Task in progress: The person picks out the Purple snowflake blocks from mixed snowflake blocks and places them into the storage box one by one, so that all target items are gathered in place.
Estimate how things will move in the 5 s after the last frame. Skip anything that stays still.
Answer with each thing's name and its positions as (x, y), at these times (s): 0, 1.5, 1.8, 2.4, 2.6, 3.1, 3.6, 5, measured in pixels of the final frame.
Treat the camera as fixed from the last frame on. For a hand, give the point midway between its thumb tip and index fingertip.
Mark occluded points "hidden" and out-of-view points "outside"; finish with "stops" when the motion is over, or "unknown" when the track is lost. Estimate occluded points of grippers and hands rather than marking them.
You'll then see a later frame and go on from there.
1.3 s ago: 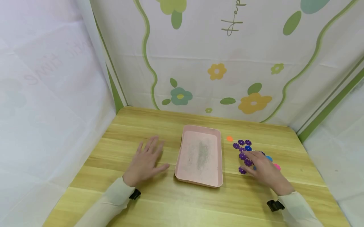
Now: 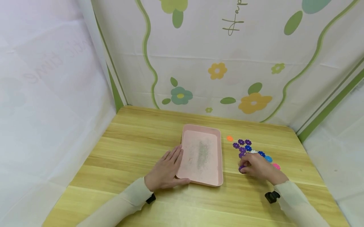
purple snowflake block: (242, 169) (192, 134) (190, 133) stops
purple snowflake block: (236, 146) (236, 146) (236, 146) (236, 146) (236, 146) (236, 146) (236, 145) (227, 141)
right hand: (241, 170) (195, 133) (191, 133) (196, 133) (204, 133) (232, 137) (236, 146) (231, 140)

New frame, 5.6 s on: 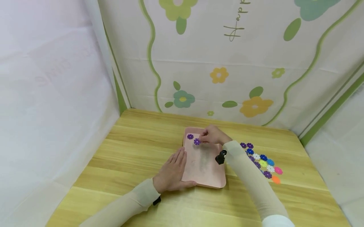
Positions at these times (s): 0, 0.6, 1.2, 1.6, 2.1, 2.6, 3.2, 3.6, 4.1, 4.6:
purple snowflake block: (197, 142) (190, 144) stops
purple snowflake block: (243, 145) (243, 145) (243, 145) (243, 145) (243, 145) (242, 146) (237, 144) (221, 145) (196, 150) (189, 151)
right hand: (200, 141) (193, 143) (200, 140) (225, 137) (244, 143) (242, 148) (241, 144) (224, 144) (199, 149) (192, 151)

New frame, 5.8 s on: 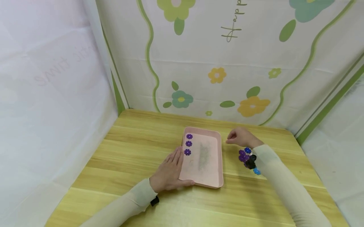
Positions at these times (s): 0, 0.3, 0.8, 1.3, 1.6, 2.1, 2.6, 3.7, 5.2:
purple snowflake block: (247, 145) (247, 145) (247, 143) (247, 145) (242, 146) (225, 149) (196, 156) (184, 163) (184, 163)
right hand: (228, 143) (244, 141) (248, 145) (249, 145) (245, 145) (228, 149) (199, 156) (196, 156) (242, 154)

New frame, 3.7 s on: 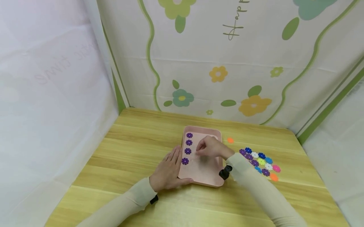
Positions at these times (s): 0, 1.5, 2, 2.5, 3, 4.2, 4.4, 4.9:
purple snowflake block: (242, 152) (243, 152) (243, 154) (232, 154) (208, 162) (184, 172) stops
right hand: (197, 155) (243, 153) (244, 155) (236, 153) (211, 162) (189, 169) (197, 162) (228, 150)

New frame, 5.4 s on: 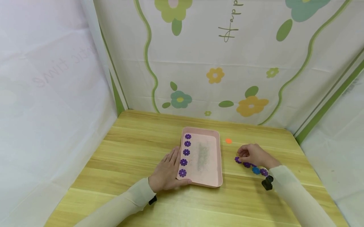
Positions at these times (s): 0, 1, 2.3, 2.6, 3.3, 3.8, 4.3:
purple snowflake block: (238, 160) (239, 157) (208, 137) (206, 139) stops
right hand: (239, 159) (238, 160) (210, 139) (207, 139) (214, 136) (238, 146) (249, 159)

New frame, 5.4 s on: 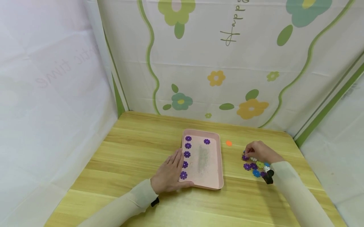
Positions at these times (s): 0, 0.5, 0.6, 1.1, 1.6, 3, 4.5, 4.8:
purple snowflake block: (245, 157) (230, 148) (226, 146) (209, 145) (208, 149) stops
purple snowflake block: (254, 166) hidden hidden hidden hidden (254, 166) (247, 161) (233, 155)
right hand: (247, 157) (233, 147) (229, 145) (212, 144) (208, 147) (253, 168) (249, 160) (236, 154)

